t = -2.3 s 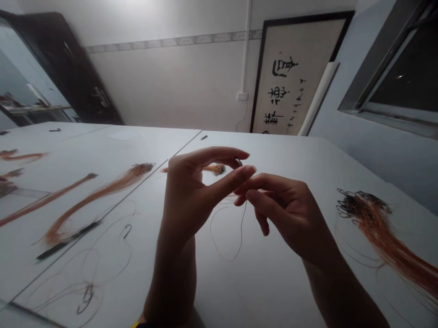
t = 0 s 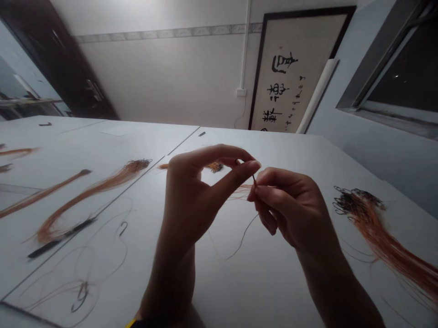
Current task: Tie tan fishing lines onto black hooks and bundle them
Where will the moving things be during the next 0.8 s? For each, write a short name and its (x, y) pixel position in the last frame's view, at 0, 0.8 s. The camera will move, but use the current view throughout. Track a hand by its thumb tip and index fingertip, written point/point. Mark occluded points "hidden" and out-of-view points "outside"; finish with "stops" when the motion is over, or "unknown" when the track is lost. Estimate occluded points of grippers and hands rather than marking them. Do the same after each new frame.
left hand: (257, 171)/(257, 161) (246, 166)/(253, 176)

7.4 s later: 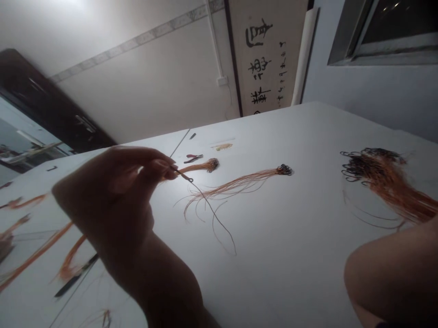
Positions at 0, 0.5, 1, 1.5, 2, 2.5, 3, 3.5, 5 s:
black hook with tan line: (187, 178) (198, 187) (191, 200) (196, 195) (188, 201) (189, 201) (192, 199) stops
left hand: (173, 157)/(173, 157) (190, 170)/(187, 172) (187, 178)/(184, 196) (191, 177)/(190, 191) (188, 176)/(181, 195) (186, 177)/(182, 198) (185, 174)/(184, 194) (184, 176)/(187, 189) (180, 167)/(184, 189)

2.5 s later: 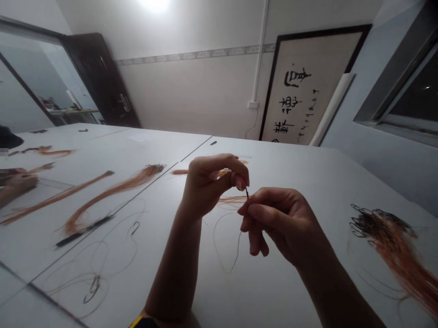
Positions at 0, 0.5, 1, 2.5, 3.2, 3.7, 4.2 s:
black hook with tan line: (247, 195) (251, 194) (252, 195) stops
left hand: (244, 177)/(245, 191) (249, 175)/(247, 188) (251, 177)/(249, 186) (251, 170)/(251, 185) (252, 169)/(253, 185) (253, 172)/(252, 186) (253, 172)/(253, 189)
right hand: (247, 209)/(243, 214) (249, 204)/(246, 211) (252, 205)/(248, 212) (254, 204)/(252, 210) (254, 205)/(253, 214) stops

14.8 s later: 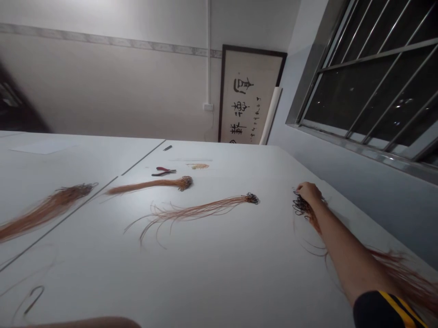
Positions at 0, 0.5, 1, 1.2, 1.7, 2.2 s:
black hook with tan line: (296, 191) (285, 193) (223, 201) (198, 203) (194, 209) (188, 215)

